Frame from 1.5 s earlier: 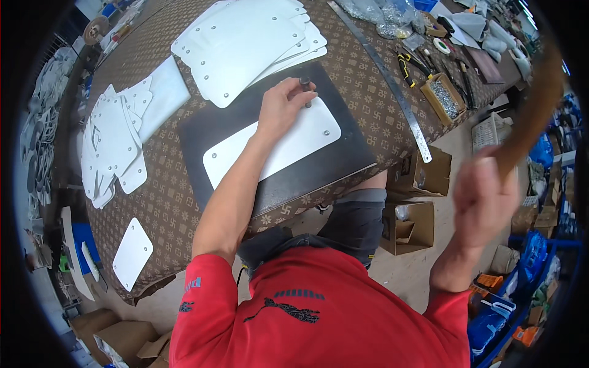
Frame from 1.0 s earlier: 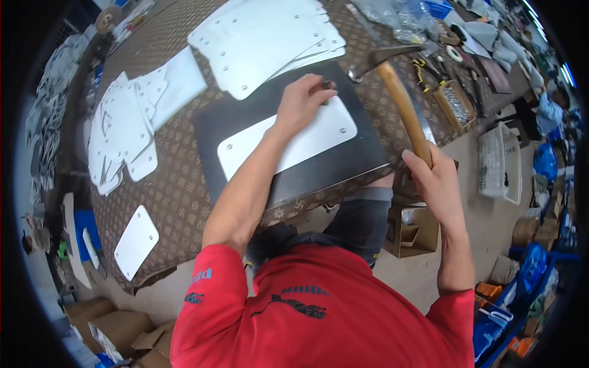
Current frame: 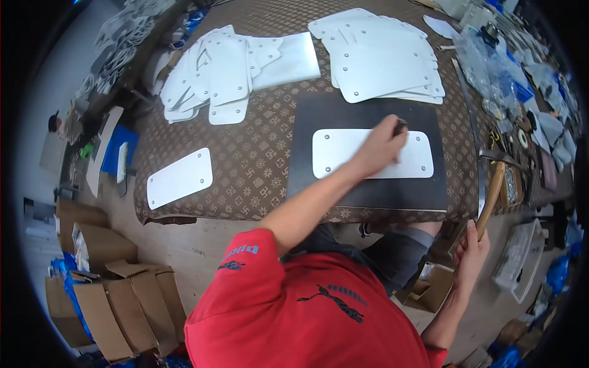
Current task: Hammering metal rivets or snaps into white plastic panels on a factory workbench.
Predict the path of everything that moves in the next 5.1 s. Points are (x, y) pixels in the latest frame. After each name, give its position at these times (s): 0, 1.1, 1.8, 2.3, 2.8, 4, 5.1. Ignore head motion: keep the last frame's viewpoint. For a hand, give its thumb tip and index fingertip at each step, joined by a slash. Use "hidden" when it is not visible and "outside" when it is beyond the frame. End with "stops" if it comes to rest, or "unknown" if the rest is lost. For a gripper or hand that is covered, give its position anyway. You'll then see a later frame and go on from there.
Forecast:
wooden-handled hammer: (494, 189) (477, 152) (476, 148) (475, 145) (511, 105) hidden hidden
metal rivet punch: (399, 129) hidden hidden (289, 114) (324, 125) (335, 156) (420, 132)
white riveted panel: (228, 71) (232, 64) (346, 108) (371, 162) stops
left hand: (408, 140)/(398, 141) (237, 86)/(219, 84) (292, 105)/(289, 97) (302, 121)/(301, 114) (330, 136)/(329, 128) (333, 167)/(335, 156) (425, 140)/(425, 134)
right hand: (471, 220)/(470, 232) (458, 167)/(455, 177) (460, 165)/(458, 175) (460, 166)/(457, 180) (459, 179)/(458, 192) (516, 287)/(507, 287) (553, 246)/(543, 230)

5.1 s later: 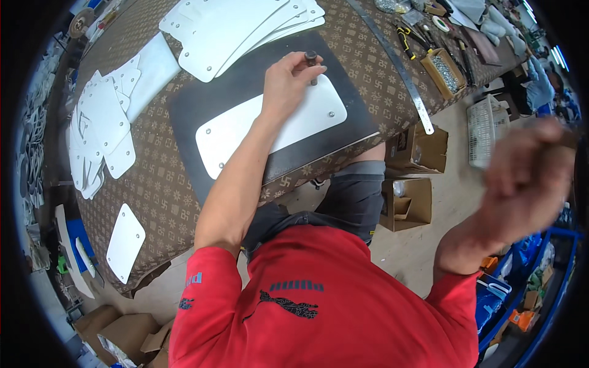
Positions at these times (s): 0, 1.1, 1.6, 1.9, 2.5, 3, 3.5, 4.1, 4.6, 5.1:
wooden-handled hammer: hidden (389, 125) (399, 79) (384, 60) (392, 60) (395, 62) (393, 56) (372, 54) (348, 59) (312, 69)
metal rivet punch: (311, 64) (341, 97) (251, 115) (232, 108) hidden hidden (185, 133) (176, 125) (202, 115) (194, 132)
white riveted panel: (276, 127) (276, 127) (276, 120) (269, 124) (242, 41) stops
white riveted panel: (109, 117) (109, 117) (109, 117) (109, 117) (103, 115) (93, 115) (248, 110) (263, 113) stops
left hand: (320, 71)/(318, 64) (343, 107)/(341, 100) (266, 123)/(256, 95) (245, 121)/(232, 107) (120, 126)/(106, 136) (96, 138)/(84, 138) (203, 132)/(202, 121) (182, 124)/(180, 117) (212, 122)/(211, 115) (203, 134)/(203, 128)
right hand: (546, 152)/(523, 131) (412, 166)/(419, 176) (389, 114)/(395, 129) (373, 83)/(374, 95) (380, 86)/(381, 97) (381, 83)/(384, 95) (383, 81)/(386, 93) (365, 89)/(370, 103) (380, 56)/(358, 91) (323, 141)/(336, 152)

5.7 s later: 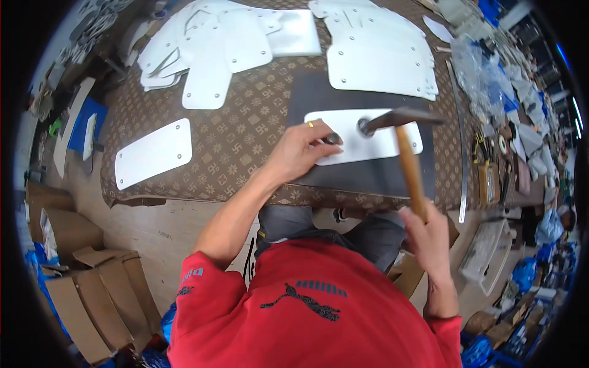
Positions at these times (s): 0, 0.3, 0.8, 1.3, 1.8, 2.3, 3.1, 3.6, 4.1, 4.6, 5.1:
wooden-handled hammer: (410, 166) (552, 204) (529, 181) (508, 164) (477, 155) (470, 164) (462, 152) (462, 150) (469, 157) stops
metal rivet punch: (331, 139) (391, 94) (412, 101) (415, 106) (420, 128) (385, 149) (298, 198) (297, 162) (251, 91) (223, 50) (254, 70)
white riveted panel: (363, 136) (363, 136) (363, 136) (363, 136) (363, 136) (366, 133) (366, 190) (376, 183) (390, 73) stops
white riveted panel: (247, 41) (247, 41) (247, 41) (247, 41) (247, 41) (247, 41) (247, 41) (247, 41) (247, 41) (241, 34) (361, 140)
left hand: (332, 141)/(336, 136) (397, 102)/(397, 98) (413, 106)/(409, 103) (419, 113)/(417, 110) (421, 135)/(420, 133) (339, 119)/(328, 97) (288, 189)/(308, 182) (299, 164)/(309, 153) (289, 49)/(269, 30) (236, 55)/(217, 52) (310, 112)/(307, 104)
right hand: (406, 204)/(410, 214) (498, 220)/(493, 221) (553, 221)/(545, 215) (483, 189)/(478, 201) (478, 199)/(473, 211) (451, 182)/(450, 193) (445, 164)/(442, 173) (445, 163)/(443, 172) (451, 168)/(448, 178) stops

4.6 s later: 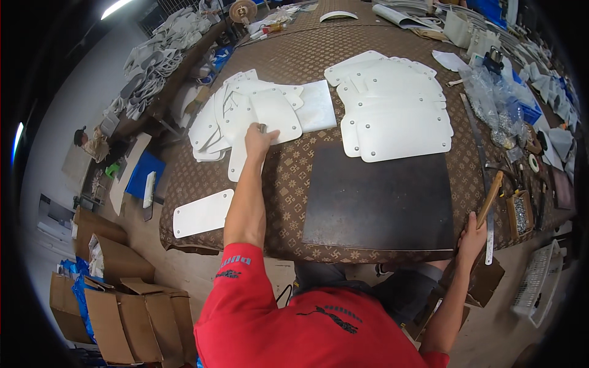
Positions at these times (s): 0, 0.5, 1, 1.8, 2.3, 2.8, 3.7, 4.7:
wooden-handled hammer: (491, 195) (490, 196) (481, 188) (400, 195) (461, 210) (540, 232) (471, 214) (498, 242)
metal rivet punch: (262, 129) (286, 149) (320, 179) (337, 181) (339, 217) (371, 179) (428, 176) (428, 195)
white riveted panel: (274, 115) (375, 206) (378, 210) stops
left hand: (274, 134)/(257, 130) (330, 185)/(329, 178) (323, 182)/(324, 173) (337, 193)/(337, 185) (339, 225)/(342, 217) (378, 188)/(378, 181) (430, 184)/(429, 179) (431, 205)/(430, 201)
right hand: (474, 211)/(472, 221) (474, 212)/(473, 221) (463, 215)/(457, 227) (398, 238)/(405, 246) (469, 326)/(459, 315) (487, 279)/(479, 282) (462, 253)/(462, 264) (479, 271)/(475, 285)

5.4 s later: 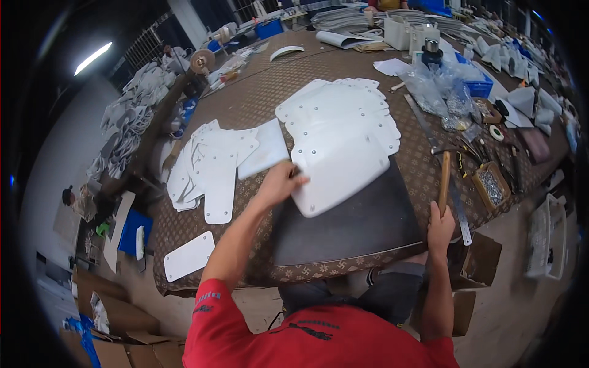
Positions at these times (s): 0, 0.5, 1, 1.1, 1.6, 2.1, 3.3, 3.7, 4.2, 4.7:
wooden-handled hammer: (445, 179) (446, 181) (452, 184) (451, 181) (441, 178) (444, 153) (360, 237) (499, 234) (503, 224) (506, 216)
metal rivet punch: hidden hidden (235, 186) (241, 188) (272, 200) (307, 200) (314, 229) (369, 194) (397, 197) (398, 215)
white riveted panel: (341, 177) (336, 149) stops
white riveted panel: (219, 184) (220, 185) (266, 177) (317, 209) (348, 231) stops
left hand: (307, 183)/(298, 173) (222, 208)/(210, 204) (246, 190)/(244, 184) (284, 199)/(281, 194) (281, 203)/(282, 201) (312, 210)/(311, 203) (315, 240)/(316, 233) (373, 202)/(374, 194) (400, 204)/(402, 199) (402, 222)/(405, 215)
right hand: (435, 204)/(434, 214) (437, 203)/(436, 215) (440, 203)/(440, 213) (441, 203)/(442, 214) (438, 203)/(435, 219) (429, 230)/(419, 240) (369, 277)/(379, 282) (450, 276)/(444, 272) (501, 258)/(499, 253) (482, 261)/(476, 277)

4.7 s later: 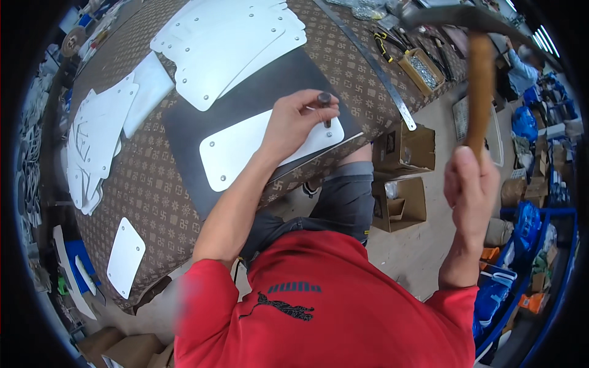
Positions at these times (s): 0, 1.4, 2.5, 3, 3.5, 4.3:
wooden-handled hammer: (480, 92) (384, 62) (380, 63) (379, 64) (377, 64) (381, 67)
metal rivet punch: (326, 107) hidden hidden (105, 204) (118, 219) (137, 239)
white riveted panel: (265, 149) (272, 136) (218, 77) stops
white riveted panel: (126, 258) (126, 258) (132, 261) (128, 224) (175, 184) (182, 198)
left hand: (333, 113)/(334, 104) (232, 143)/(225, 128) (125, 258)/(116, 251) (120, 210)/(114, 202) (140, 211)/(127, 197) (146, 238)/(139, 232)
right hand: (462, 143)/(456, 163) (374, 80)/(378, 93) stops

